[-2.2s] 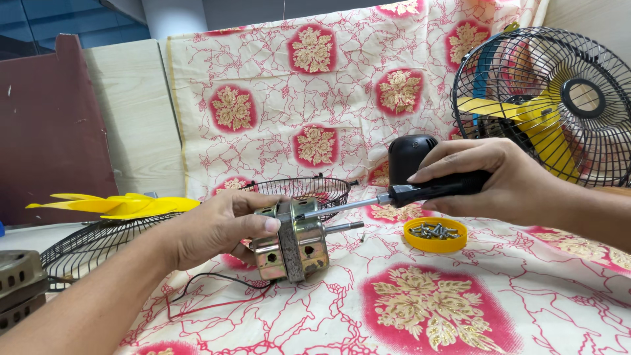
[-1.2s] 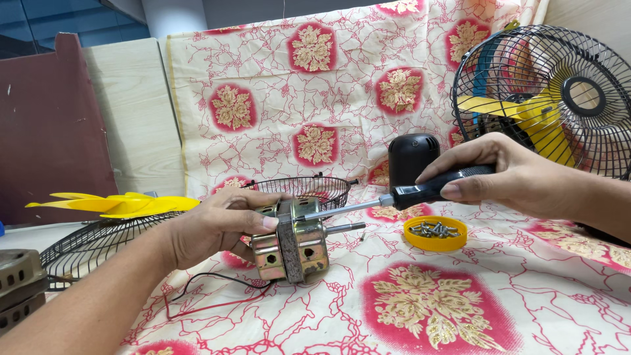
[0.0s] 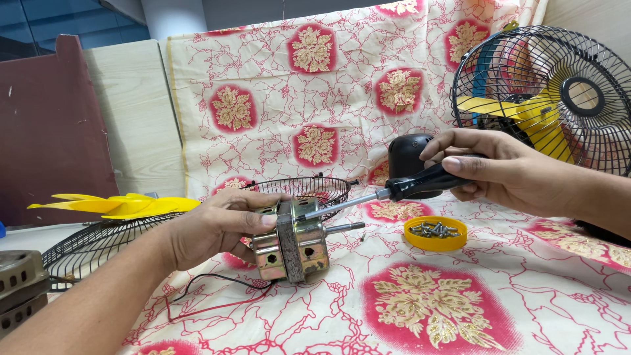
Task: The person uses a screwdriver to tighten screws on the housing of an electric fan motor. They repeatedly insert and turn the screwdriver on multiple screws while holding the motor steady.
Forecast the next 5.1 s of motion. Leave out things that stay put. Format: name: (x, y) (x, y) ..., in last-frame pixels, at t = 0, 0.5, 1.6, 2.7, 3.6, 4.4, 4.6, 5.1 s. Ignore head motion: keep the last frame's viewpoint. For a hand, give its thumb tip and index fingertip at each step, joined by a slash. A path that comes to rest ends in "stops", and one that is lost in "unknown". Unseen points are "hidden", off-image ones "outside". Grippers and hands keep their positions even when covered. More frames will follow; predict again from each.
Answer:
right hand: (454, 161)/(433, 162) (454, 142)/(430, 154) (464, 124)/(432, 156) (454, 172)/(429, 154) (438, 165)/(424, 154) (462, 151)/(443, 152) (450, 139)/(427, 174) (448, 142)/(426, 176)

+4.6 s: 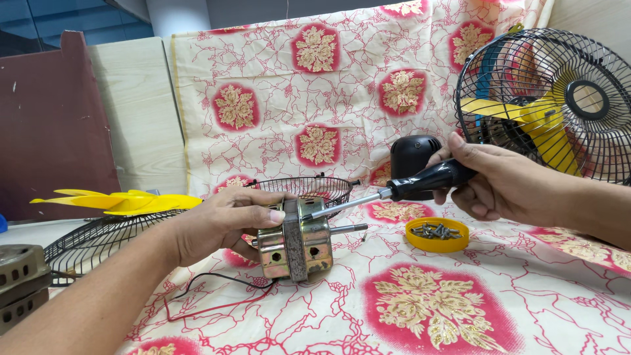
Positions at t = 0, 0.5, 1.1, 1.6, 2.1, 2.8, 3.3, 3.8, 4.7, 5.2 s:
left hand: (275, 217)/(299, 205) (276, 217)/(298, 204) (275, 217)/(298, 204) (280, 216)/(302, 183) (275, 222)/(302, 201) stops
right hand: (454, 140)/(430, 175) (451, 144)/(429, 177) (464, 135)/(427, 162) (461, 135)/(433, 153) (454, 155)/(434, 157) (453, 142)/(424, 166) (451, 150)/(426, 168) (458, 154)/(440, 162) (451, 157)/(432, 155) (450, 152)/(424, 168)

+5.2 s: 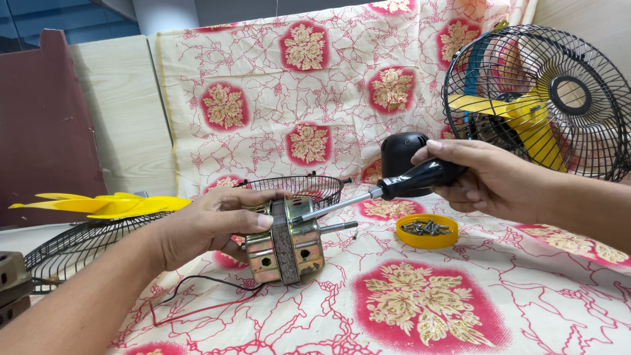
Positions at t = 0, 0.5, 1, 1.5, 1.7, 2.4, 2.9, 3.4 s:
right hand: (442, 147)/(416, 163) (446, 129)/(418, 168) (444, 139)/(423, 156) (450, 157)/(427, 152) (443, 140)/(419, 162) (444, 147)/(423, 160) (438, 152)/(421, 166) (436, 150)/(418, 167)

